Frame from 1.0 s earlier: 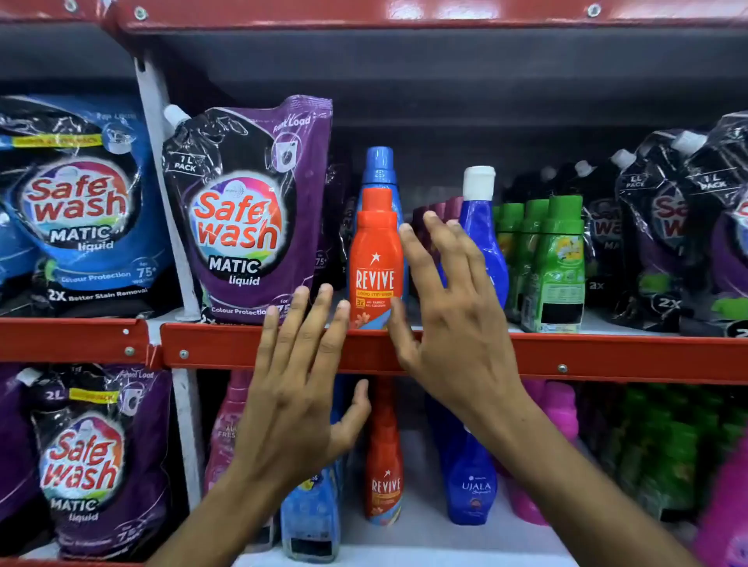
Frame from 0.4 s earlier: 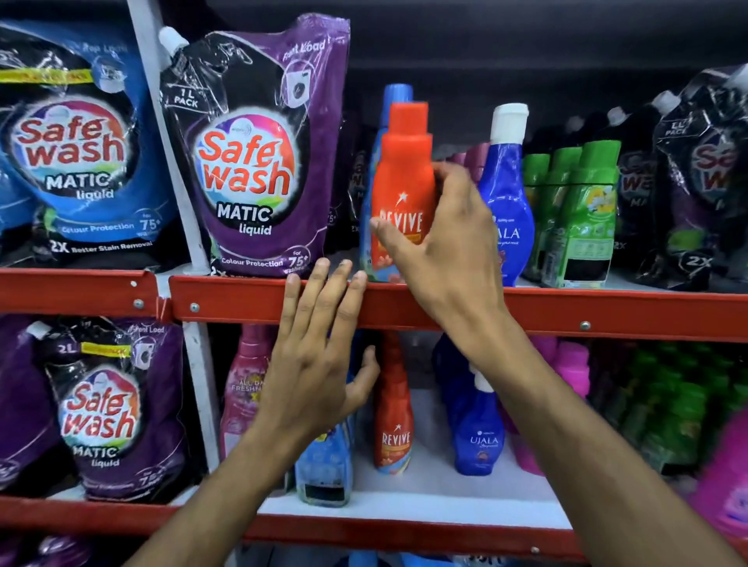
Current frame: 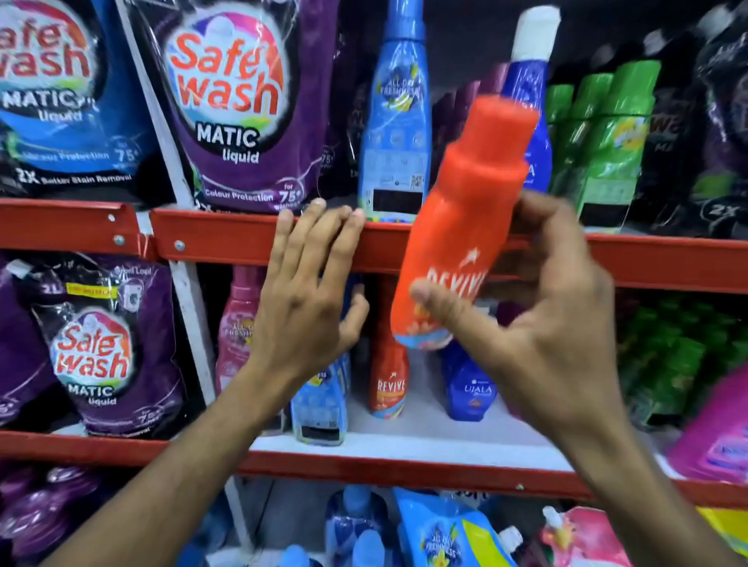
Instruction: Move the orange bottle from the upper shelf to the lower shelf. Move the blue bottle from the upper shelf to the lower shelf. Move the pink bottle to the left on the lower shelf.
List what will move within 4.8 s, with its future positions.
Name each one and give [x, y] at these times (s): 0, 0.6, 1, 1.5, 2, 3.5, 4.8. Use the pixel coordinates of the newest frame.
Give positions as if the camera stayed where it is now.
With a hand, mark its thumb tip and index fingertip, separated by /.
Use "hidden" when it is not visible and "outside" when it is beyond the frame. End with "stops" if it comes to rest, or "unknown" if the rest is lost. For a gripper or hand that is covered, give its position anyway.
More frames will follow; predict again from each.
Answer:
orange Revive bottle: [463, 224] [396, 398] stops
blue Ujala bottle with white cap: [528, 111] [528, 111] [528, 111] [528, 111] [513, 126] [480, 396] [480, 398]
pink Vanish bottle: [721, 430] [721, 430] [721, 430] [721, 430] [721, 430] [721, 430] [735, 403]
left hand: [353, 283]/[348, 207] [354, 290]/[350, 209] [354, 291]/[349, 210] [405, 294]/[375, 210] [434, 296]/[423, 212] [439, 289]/[416, 212] [542, 533]/[536, 462]
right hand: [416, 279]/[484, 205] [378, 422]/[412, 383] [384, 411]/[415, 377] [482, 232]/[509, 157] [460, 184]/[561, 65] [445, 427]/[495, 383] [669, 428]/outside

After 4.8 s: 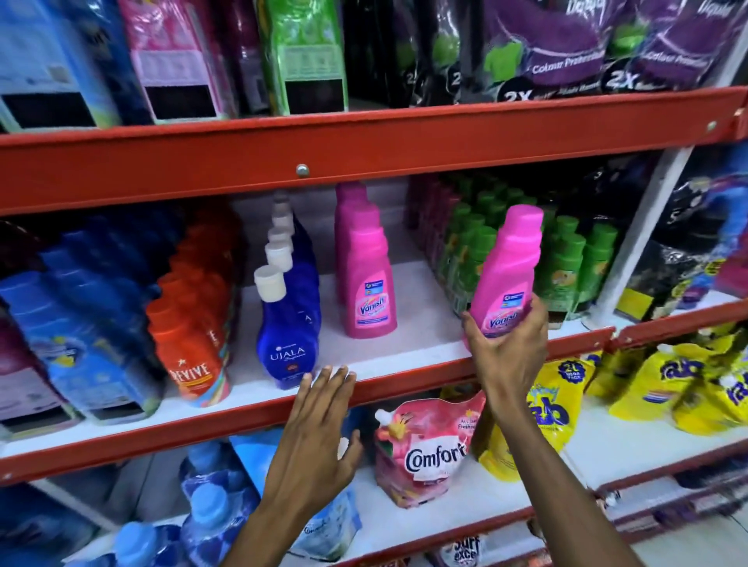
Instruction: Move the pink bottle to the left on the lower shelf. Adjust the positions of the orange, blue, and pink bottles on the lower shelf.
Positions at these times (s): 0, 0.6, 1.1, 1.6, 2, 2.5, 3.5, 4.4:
pink Vanish bottle: [506, 278] [376, 295] stops
left hand: [356, 436]/[352, 375] [341, 439]/[338, 382] [259, 420]/[261, 393] [170, 396]/[153, 367] [191, 393]/[181, 373] [186, 392]/[176, 370] [272, 373]/[263, 355] [298, 376]/[294, 367]
right hand: [465, 313]/[526, 296] [345, 335]/[402, 313] [337, 338]/[375, 311] [223, 390]/[207, 367] [229, 386]/[214, 373] [218, 388]/[211, 371] [317, 362]/[313, 337] [390, 360]/[383, 356]

